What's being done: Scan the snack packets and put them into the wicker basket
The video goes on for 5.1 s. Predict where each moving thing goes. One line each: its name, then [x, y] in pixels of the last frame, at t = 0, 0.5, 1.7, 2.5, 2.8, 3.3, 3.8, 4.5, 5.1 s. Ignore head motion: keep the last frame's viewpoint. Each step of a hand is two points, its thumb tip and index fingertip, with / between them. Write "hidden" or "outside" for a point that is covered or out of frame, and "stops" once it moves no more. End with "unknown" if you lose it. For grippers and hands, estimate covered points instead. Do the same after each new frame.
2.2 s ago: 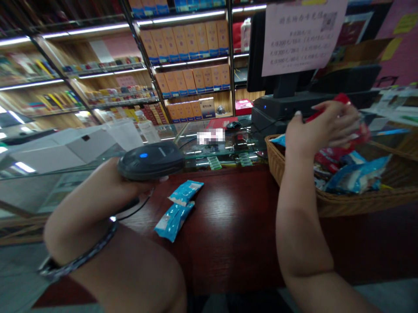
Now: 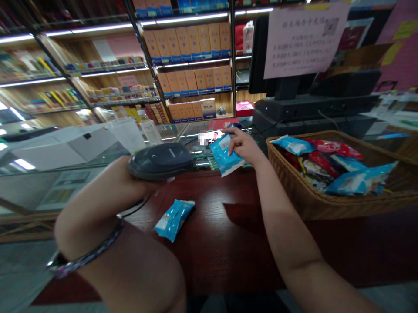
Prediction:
handheld barcode scanner: [161, 162] [159, 163] [151, 163] [160, 163] [161, 163] [158, 162] [160, 162] [158, 163] [151, 165]
blue snack packet: [227, 156] hidden [304, 151] stops
blue snack packet: [174, 219] [174, 219] [206, 174] [216, 157] [219, 158] [222, 154] [290, 136] [330, 146] [330, 146]
left hand: [168, 181]/[174, 167] [168, 182]/[171, 169] [162, 181]/[165, 170] [167, 179]/[173, 165] [169, 180]/[173, 170] [167, 179]/[170, 167] [165, 181]/[174, 167] [165, 181]/[172, 168] [162, 182]/[162, 178]
right hand: [236, 150]/[229, 153] [300, 124]/[304, 102] [207, 179]/[203, 161] [222, 159]/[210, 136] [222, 159]/[214, 135] [227, 157]/[213, 137] [298, 142]/[283, 130] [253, 152]/[251, 154] [230, 143]/[232, 144]

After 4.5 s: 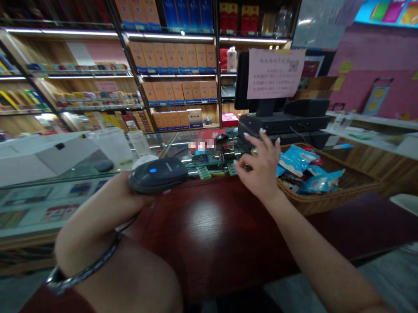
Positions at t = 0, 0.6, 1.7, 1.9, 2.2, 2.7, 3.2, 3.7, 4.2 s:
handheld barcode scanner: [158, 175] [151, 177] [163, 177] stops
left hand: [165, 192]/[170, 179] [162, 193]/[161, 189] [175, 189]/[181, 175] [177, 188]/[184, 175] [175, 189]/[180, 176] [176, 188]/[181, 178] [174, 188]/[181, 177] [177, 187]/[184, 179] [179, 186]/[184, 178]
right hand: [242, 163]/[240, 164] [220, 154]/[222, 155] [221, 157]/[235, 154] [222, 156]/[234, 156] [222, 156]/[234, 156] [234, 148]/[232, 151] [236, 148]/[232, 149] [228, 165]/[232, 148] [229, 164]/[232, 147]

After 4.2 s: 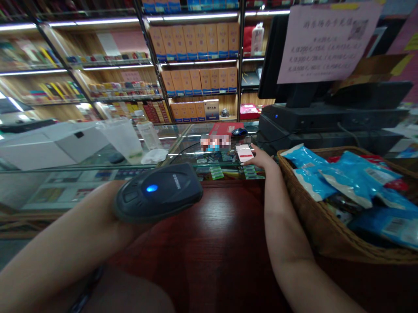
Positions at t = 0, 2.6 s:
handheld barcode scanner: [159, 192] [120, 215]
red snack packet: [379, 164] [305, 176]
blue snack packet: [364, 171] [334, 208]
wicker basket: [352, 211] [371, 231]
left hand: [174, 207]/[185, 191] [140, 246]/[143, 205]
right hand: [245, 164]/[251, 144] [416, 225]/outside

